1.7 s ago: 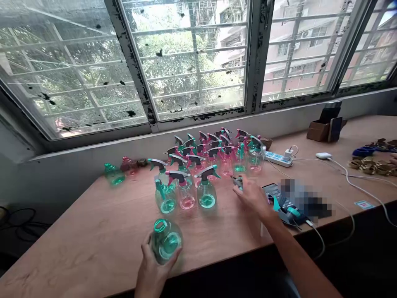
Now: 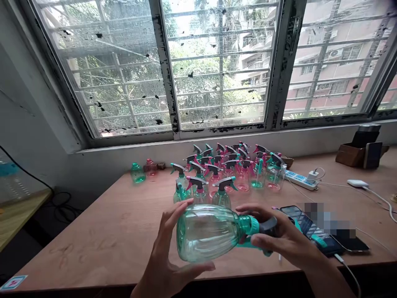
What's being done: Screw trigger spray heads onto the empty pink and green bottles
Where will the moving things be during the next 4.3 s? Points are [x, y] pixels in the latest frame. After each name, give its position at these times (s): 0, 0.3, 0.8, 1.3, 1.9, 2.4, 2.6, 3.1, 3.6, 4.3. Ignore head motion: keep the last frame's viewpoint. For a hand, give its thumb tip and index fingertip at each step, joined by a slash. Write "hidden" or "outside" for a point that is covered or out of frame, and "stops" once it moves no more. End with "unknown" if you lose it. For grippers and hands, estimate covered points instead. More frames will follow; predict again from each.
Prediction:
translucent green plastic bottle: [210, 233] [213, 234] [209, 220] [202, 216] [209, 217] [210, 214] [207, 218] [205, 215] [202, 214] [198, 216]
grey and teal trigger spray head: [264, 230] [274, 233] [267, 232] [262, 233] [269, 226] [261, 226] [260, 227] [262, 228] [257, 229] [250, 232]
left hand: [208, 259]/[186, 206] [212, 261]/[187, 199] [197, 239]/[190, 202] [194, 236]/[179, 200] [185, 229]/[181, 213] [183, 227]/[184, 209] [195, 242]/[181, 208] [186, 239]/[178, 210] [194, 243]/[178, 207] [185, 234]/[176, 208]
right hand: [251, 236]/[238, 212] [250, 243]/[245, 221] [242, 238]/[243, 220] [236, 239]/[240, 221] [244, 232]/[245, 217] [245, 222]/[242, 214] [240, 227]/[239, 215] [243, 229]/[243, 216] [236, 232]/[237, 217] [232, 231]/[232, 220]

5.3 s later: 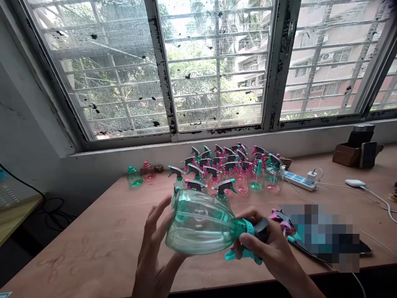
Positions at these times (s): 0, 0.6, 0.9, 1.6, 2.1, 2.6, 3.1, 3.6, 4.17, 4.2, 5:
translucent green plastic bottle: [201, 223] [204, 221] [202, 222] [209, 221] [209, 224] [211, 226] [212, 232] [212, 224] [205, 226] [203, 226] [200, 219]
grey and teal trigger spray head: [257, 236] [259, 234] [257, 236] [265, 230] [263, 232] [266, 231] [268, 230] [268, 228] [260, 236] [258, 237] [251, 232]
left hand: [186, 241]/[176, 215] [183, 240]/[176, 215] [183, 241]/[176, 213] [188, 240]/[180, 213] [188, 244]/[181, 219] [188, 244]/[183, 221] [185, 247]/[184, 227] [189, 239]/[185, 214] [189, 239]/[180, 214] [192, 243]/[181, 213] [193, 231]/[178, 200]
right hand: [239, 237]/[238, 224] [241, 234]/[239, 223] [236, 245]/[236, 229] [246, 232]/[243, 220] [244, 236]/[241, 224] [247, 236]/[244, 222] [251, 237]/[245, 223] [247, 234]/[245, 220] [241, 241]/[239, 231] [240, 242]/[238, 231] [229, 240]/[232, 224]

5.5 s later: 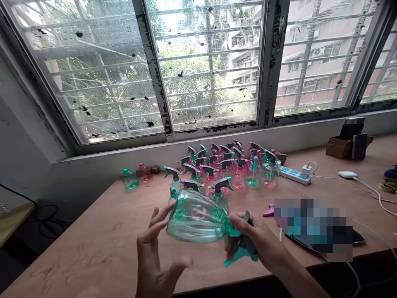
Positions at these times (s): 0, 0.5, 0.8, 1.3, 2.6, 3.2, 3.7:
translucent green plastic bottle: [197, 218] [189, 223] [187, 225] [193, 225] [192, 271] [254, 208] [229, 194]
grey and teal trigger spray head: [246, 239] [237, 236] [236, 243] [246, 243] [253, 248] [259, 188] [240, 180]
left hand: [186, 247]/[168, 224] [168, 260]/[141, 213] [167, 232]/[163, 210] [176, 248]/[169, 215] outside/[166, 254] outside/[220, 258] outside/[225, 259]
right hand: [228, 216]/[229, 235] [220, 229]/[220, 232] [217, 245]/[219, 229] [222, 244]/[223, 226] [238, 262]/[228, 241] [259, 192]/[260, 188] [241, 189]/[240, 187]

